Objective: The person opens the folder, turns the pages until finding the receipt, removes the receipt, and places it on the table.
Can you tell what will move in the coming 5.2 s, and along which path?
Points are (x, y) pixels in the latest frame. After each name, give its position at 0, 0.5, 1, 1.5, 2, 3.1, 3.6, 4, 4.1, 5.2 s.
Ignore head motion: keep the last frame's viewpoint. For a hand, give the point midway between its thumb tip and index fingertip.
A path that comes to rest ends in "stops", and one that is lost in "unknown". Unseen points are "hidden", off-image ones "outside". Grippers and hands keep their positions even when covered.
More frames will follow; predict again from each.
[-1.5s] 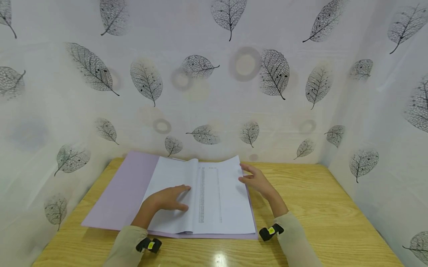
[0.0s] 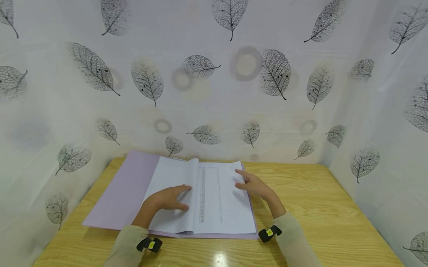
white printed page: (222, 198) (222, 198) (222, 196) (223, 196) (223, 197) (222, 196) (220, 196) (218, 194) (217, 194) (210, 191)
right hand: (236, 177) (237, 175) (240, 170) (240, 170) (239, 174) (238, 178) (227, 182) (220, 183) (218, 184) (212, 188)

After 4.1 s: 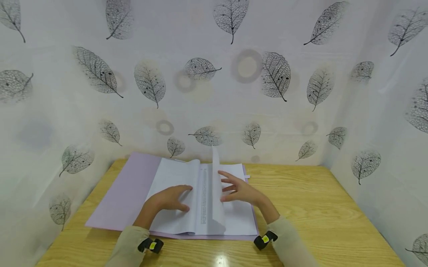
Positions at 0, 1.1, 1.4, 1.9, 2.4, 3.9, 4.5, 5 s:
white printed page: (218, 194) (211, 191) (208, 192) (203, 193) (193, 191) (185, 191) (181, 191) (179, 192)
left hand: (190, 200) (207, 185) (205, 191) (201, 192) (204, 193) (199, 196) (199, 197) (196, 199)
right hand: (219, 185) (213, 189) (214, 187) (214, 185) (213, 187) (242, 175) (242, 177) (242, 179)

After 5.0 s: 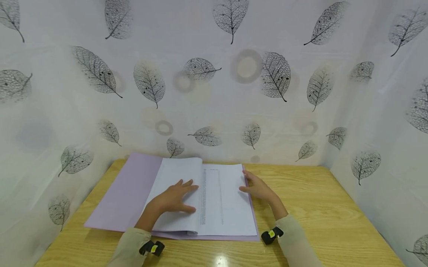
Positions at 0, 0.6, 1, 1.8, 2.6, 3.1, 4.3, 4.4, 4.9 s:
white printed page: (225, 200) (225, 200) (226, 199) (226, 199) (227, 200) (223, 199) (215, 197) (214, 197) (209, 198)
right hand: (242, 179) (241, 179) (241, 177) (244, 172) (238, 180) (229, 182) (218, 185) (217, 187) (215, 190)

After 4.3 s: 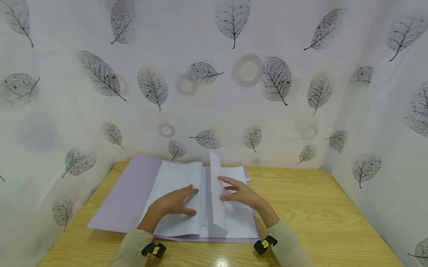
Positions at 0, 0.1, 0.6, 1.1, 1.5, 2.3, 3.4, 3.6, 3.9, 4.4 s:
white printed page: (218, 197) (218, 197) (214, 197) (213, 197) (211, 197) (205, 196) (190, 194) (187, 195) (185, 194) (182, 195)
right hand: (219, 187) (219, 188) (217, 191) (215, 191) (215, 189) (213, 189) (226, 178) (233, 173) (240, 170) (245, 174)

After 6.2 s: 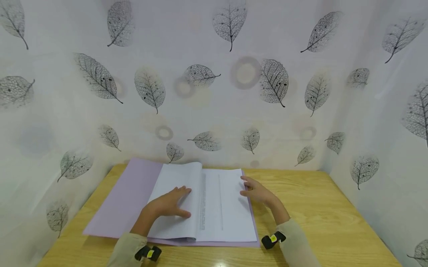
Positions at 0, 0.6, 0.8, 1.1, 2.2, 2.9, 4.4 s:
right hand: (241, 185) (241, 182) (241, 180) (242, 178) (243, 180) (235, 186) (220, 193)

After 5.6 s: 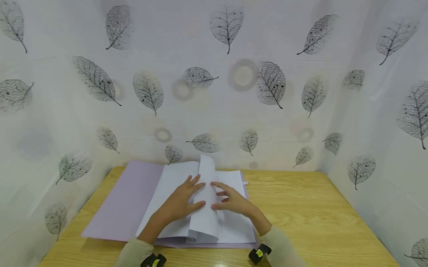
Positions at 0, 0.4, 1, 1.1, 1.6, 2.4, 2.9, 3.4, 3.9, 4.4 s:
white printed page: (207, 200) (204, 200) (191, 199) (190, 199) (183, 199) (177, 200) stops
white printed page: (231, 215) (231, 215) (231, 215) (231, 215) (231, 215) (231, 215) (231, 215) (231, 215) (224, 204) (224, 203)
left hand: (204, 193) (202, 199) (202, 195) (202, 194) (195, 196) (192, 198) (190, 199) stops
right hand: (211, 194) (212, 192) (217, 186) (219, 184) (232, 178) (238, 184) (238, 189) (238, 189) (238, 183) (241, 178)

